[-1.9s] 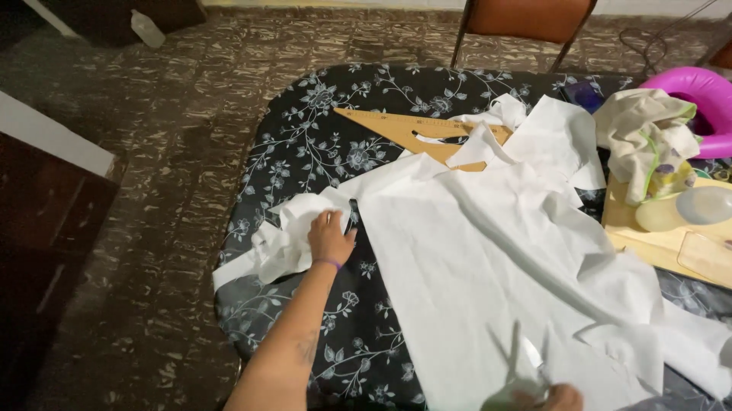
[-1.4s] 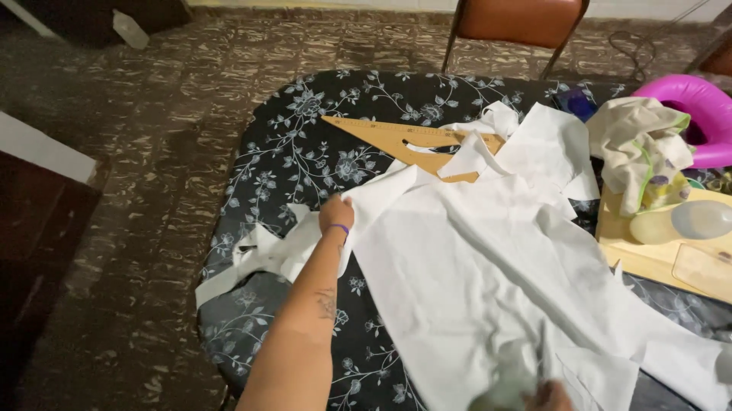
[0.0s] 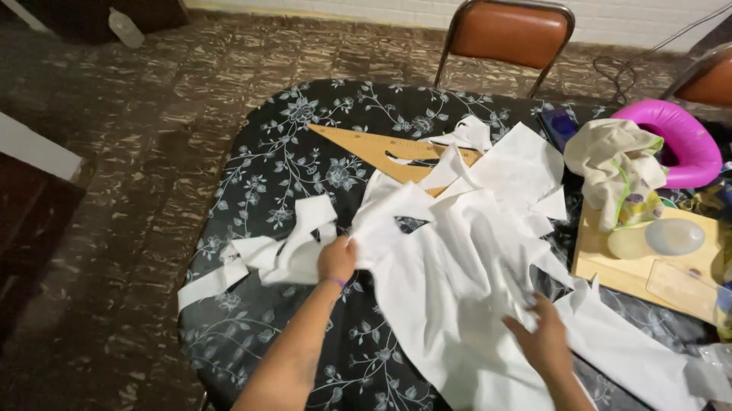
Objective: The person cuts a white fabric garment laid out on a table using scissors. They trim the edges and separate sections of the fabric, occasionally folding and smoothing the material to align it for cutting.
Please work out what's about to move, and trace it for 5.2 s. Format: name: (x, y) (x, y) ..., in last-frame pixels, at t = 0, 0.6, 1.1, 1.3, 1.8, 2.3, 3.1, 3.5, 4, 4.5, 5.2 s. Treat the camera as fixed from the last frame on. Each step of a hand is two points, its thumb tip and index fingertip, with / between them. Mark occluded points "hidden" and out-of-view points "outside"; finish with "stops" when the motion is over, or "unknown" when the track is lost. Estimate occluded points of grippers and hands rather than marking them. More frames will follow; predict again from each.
metal scissors: (528, 313) (466, 197) (537, 322) (561, 323) (396, 399) (324, 382) (316, 359) (316, 358) (317, 357) (320, 352) (322, 346)
large white fabric panel: (457, 285) (447, 284) (452, 287) (468, 290) (478, 307) (478, 307) (473, 315) (470, 314) (468, 312) stops
irregular white fabric offcut: (375, 228) (342, 316) (334, 288) (333, 288) (328, 285) (321, 302) (318, 304) stops
wooden triangular ruler: (383, 153) (336, 197) (319, 180) stops
left hand: (351, 239)/(350, 251) (334, 329)/(320, 337) (345, 255)/(346, 232) (334, 251)/(335, 228) (320, 361)/(328, 339) (277, 359)/(292, 347) (293, 365)/(274, 375) (292, 366)/(269, 374) (290, 366)/(271, 375) (291, 369)/(272, 377) (286, 373)/(264, 383)
right hand: (506, 318)/(534, 295) (455, 222)/(472, 202) (512, 335)/(538, 322) (538, 338)/(563, 318) (396, 397)/(386, 401) (308, 402)/outside (293, 374)/(290, 373) (296, 375)/(292, 383) (298, 373)/(298, 391) (291, 374)/(292, 380) (307, 355)/(303, 373)

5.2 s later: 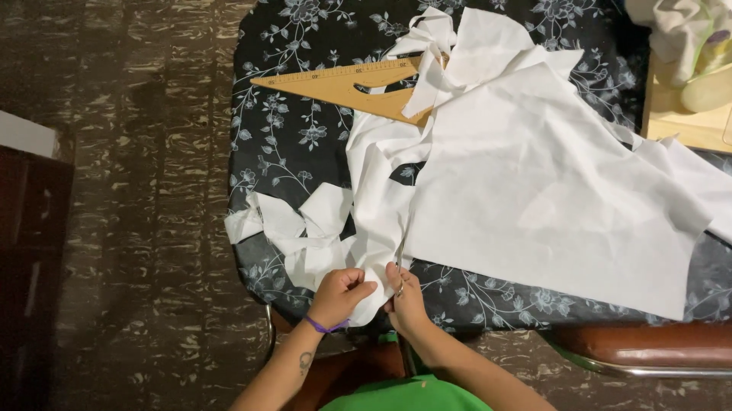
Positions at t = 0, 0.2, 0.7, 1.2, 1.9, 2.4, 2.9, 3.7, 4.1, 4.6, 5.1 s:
metal scissors: (401, 253) (400, 253) (399, 254) (404, 238) (407, 229) (407, 228) (424, 266) (685, 285) (698, 336) (690, 365) outside
large white fabric panel: (547, 194) (545, 193) (545, 193) (545, 195) (546, 195) (546, 196) (548, 202) (551, 197) (553, 225) (497, 278) (522, 221)
irregular white fabric offcut: (380, 223) (380, 223) (378, 222) (379, 225) (379, 226) (378, 228) (336, 224) (309, 210) stops
left hand: (374, 284)/(355, 297) (374, 284)/(354, 297) (374, 285)/(352, 296) (376, 284)/(355, 301) (375, 290)/(356, 304) (373, 292)/(349, 303) (288, 213)/(287, 218) (408, 240)/(393, 235) (398, 277)/(385, 279) (331, 332)/(324, 333) (344, 155)/(340, 162)
right hand: (389, 264)/(386, 282) (387, 266)/(385, 285) (382, 270)/(387, 286) (395, 246)/(391, 269) (396, 235)/(395, 260) (390, 240)/(397, 260) (403, 289)/(416, 297) (654, 294)/(676, 302) (664, 329)/(681, 336) (661, 410)/(634, 383) (713, 188)/outside

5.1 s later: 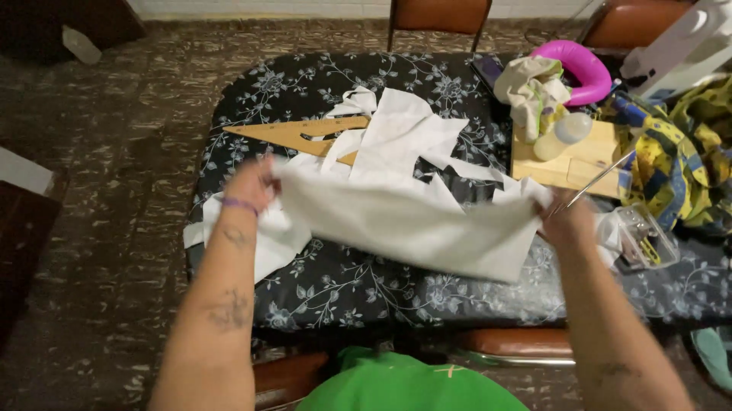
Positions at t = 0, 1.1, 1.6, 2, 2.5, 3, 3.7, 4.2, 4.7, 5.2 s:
metal scissors: (583, 191) (551, 272) (546, 265) (523, 222) (517, 174) (523, 168) (525, 210) (551, 268) stops
large white fabric panel: (406, 223) (395, 230) (393, 225) (393, 215) (397, 199) (394, 195) (390, 192) (406, 258) stops
left hand: (269, 164)/(268, 172) (286, 298)/(279, 303) (282, 287)/(273, 283) (286, 220)/(278, 226) (288, 178)/(281, 183) (289, 192)/(273, 192) (296, 235)/(288, 233) (302, 319)/(291, 315) (297, 266)/(283, 266) (304, 247)/(292, 236)
right hand: (542, 204)/(558, 204) (524, 286)/(538, 291) (531, 300)/(524, 280) (503, 224)/(504, 225) (498, 181)/(500, 181) (505, 185)/(508, 188) (501, 225)/(512, 228) (530, 296)/(541, 298) (550, 296)/(565, 274) (483, 228)/(478, 210)

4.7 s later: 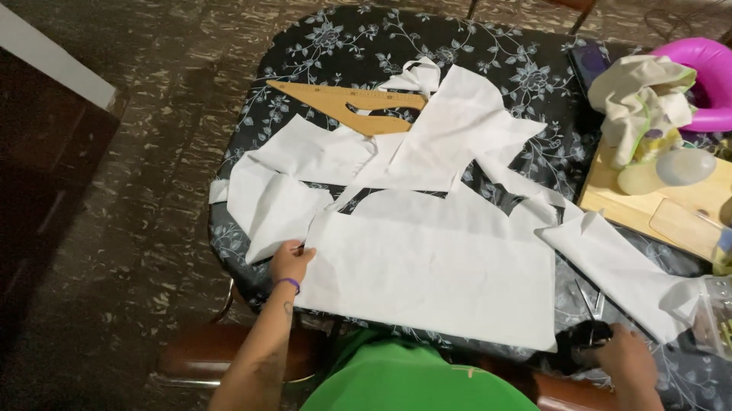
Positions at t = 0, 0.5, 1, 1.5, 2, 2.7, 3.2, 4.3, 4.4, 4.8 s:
large white fabric panel: (429, 271) (431, 271) (432, 249) (447, 167) (429, 214) (424, 230) stops
left hand: (313, 249)/(301, 244) (325, 231)/(316, 216) (320, 196)/(325, 180) (251, 186)/(248, 172) (295, 273)/(306, 266) (318, 278)/(325, 253) (399, 286)/(390, 243) (400, 284)/(388, 243) (401, 282)/(387, 241) (390, 287)/(367, 246)
right hand: (583, 351)/(609, 331) (527, 258)/(526, 235) (565, 203)/(568, 213) unknown

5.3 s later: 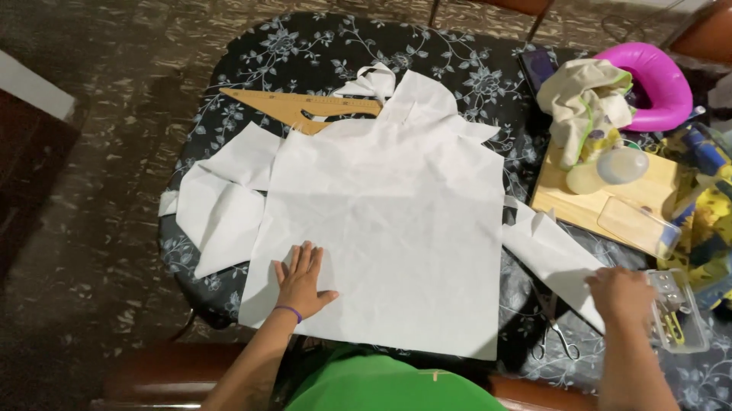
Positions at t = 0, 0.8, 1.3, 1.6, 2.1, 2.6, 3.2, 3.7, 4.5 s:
small square white fabric piece: (572, 265) outside outside (235, 374) (295, 272) (302, 256) (303, 260) (302, 271) (302, 272)
left hand: (336, 291)/(320, 248) (372, 361)/(388, 362) (241, 406)/(221, 389) (219, 324)/(215, 294) (275, 226)/(266, 215) (276, 212)/(270, 201) (251, 296)/(243, 276) (247, 314)/(239, 294) (246, 317)/(238, 297)
right hand: (589, 273)/(597, 279) (403, 405)/(372, 400) outside (397, 324)/(403, 317) (390, 231)/(393, 225) (383, 217)/(394, 215) (367, 328)/(384, 327) (364, 339)/(380, 343) (363, 341)/(378, 346)

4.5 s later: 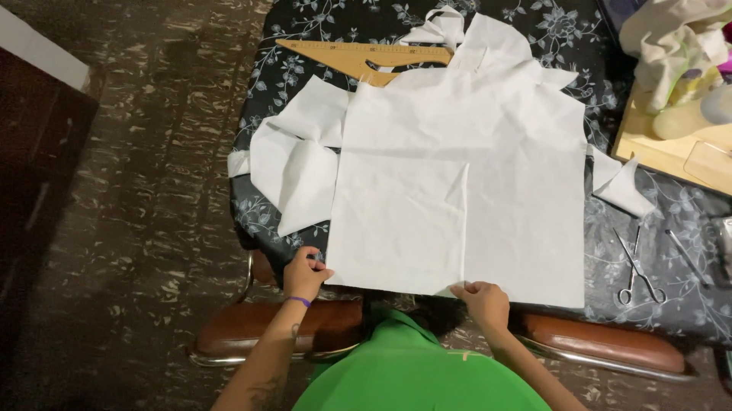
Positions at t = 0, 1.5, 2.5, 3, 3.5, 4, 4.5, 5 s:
small square white fabric piece: (397, 224) (399, 225) (407, 225) (513, 232) (530, 241) (461, 219) (394, 221) (395, 215)
left hand: (330, 273)/(317, 255) (330, 278)/(317, 267) (367, 266)/(360, 247) (599, 305)/(608, 283) (604, 298)/(611, 285) (407, 219)/(402, 203) (335, 257)/(322, 251) (336, 249)/(329, 248)
right hand: (450, 292)/(462, 297) (452, 275)/(464, 278) (459, 285)/(472, 296) (484, 297)/(485, 301) (494, 302)/(496, 308) (482, 287)/(487, 307) (449, 287)/(461, 287) (442, 278)/(448, 277)

